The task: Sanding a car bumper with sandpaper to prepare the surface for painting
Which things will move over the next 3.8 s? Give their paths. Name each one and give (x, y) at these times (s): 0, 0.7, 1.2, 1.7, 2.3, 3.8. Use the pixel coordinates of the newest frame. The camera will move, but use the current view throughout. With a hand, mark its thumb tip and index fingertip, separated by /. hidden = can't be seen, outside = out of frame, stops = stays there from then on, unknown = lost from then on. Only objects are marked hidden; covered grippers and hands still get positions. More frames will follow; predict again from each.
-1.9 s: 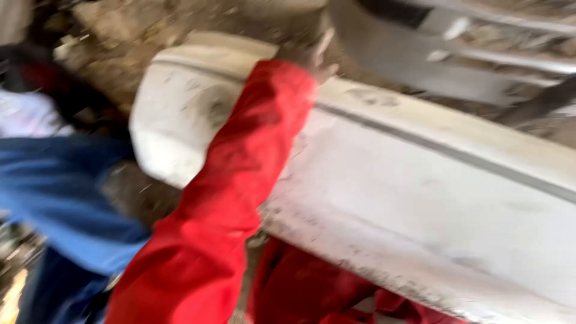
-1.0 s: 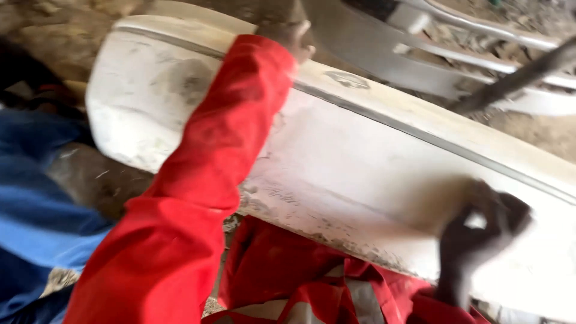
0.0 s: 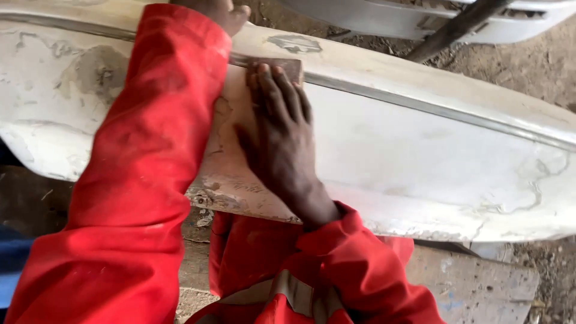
folded brown sandpaper: (275, 74) (283, 89) (298, 94) (417, 126) (510, 159) (474, 141)
left hand: (248, 10)/(228, 19) (239, 17)/(231, 6) (235, 17)/(229, 5) (232, 18)/(225, 5) (226, 18)/(222, 7) (218, 18)/(216, 5)
right hand: (248, 124)/(263, 76) (270, 131)/(268, 115) (285, 133)/(282, 111) (394, 152)/(406, 126) (481, 173)/(494, 154) (457, 167)/(461, 139)

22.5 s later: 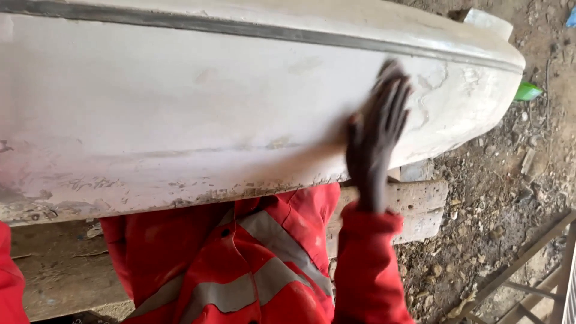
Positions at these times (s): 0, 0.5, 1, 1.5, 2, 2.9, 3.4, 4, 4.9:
folded brown sandpaper: (390, 76) (378, 65) (312, 137) (327, 118) (337, 56) (323, 116) (320, 88) (309, 127) (366, 83)
right hand: (348, 119)/(390, 83) (349, 107)/(376, 71) (277, 179)/(309, 139) (296, 156)/(325, 115) (305, 101)/(333, 60) (290, 155)/(319, 112) (280, 132)/(314, 89) (276, 168)/(304, 125) (314, 119)/(351, 81)

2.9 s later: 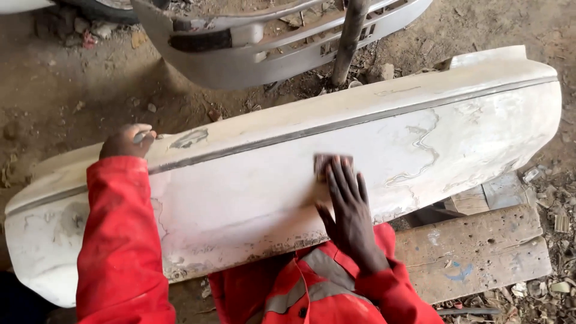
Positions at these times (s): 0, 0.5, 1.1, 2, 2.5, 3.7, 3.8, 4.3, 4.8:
folded brown sandpaper: (332, 167) (324, 150) (324, 178) (360, 137) (272, 172) (231, 198) (234, 200) (230, 201) (238, 195)
left hand: (153, 134)/(150, 131) (155, 139)/(150, 131) (151, 138)/(148, 134) (159, 139)/(152, 133) (161, 139)/(153, 127) (254, 217)/(233, 195) (255, 216)/(233, 196) (249, 221)/(219, 197) (249, 214)/(239, 186)
right hand: (317, 200)/(328, 166) (306, 186)/(319, 152) (308, 211)/(318, 177) (332, 171)/(347, 139) (263, 213)/(265, 176) (322, 81)/(325, 78) (320, 81)/(324, 77) (325, 79)/(329, 75) (326, 76)/(330, 74)

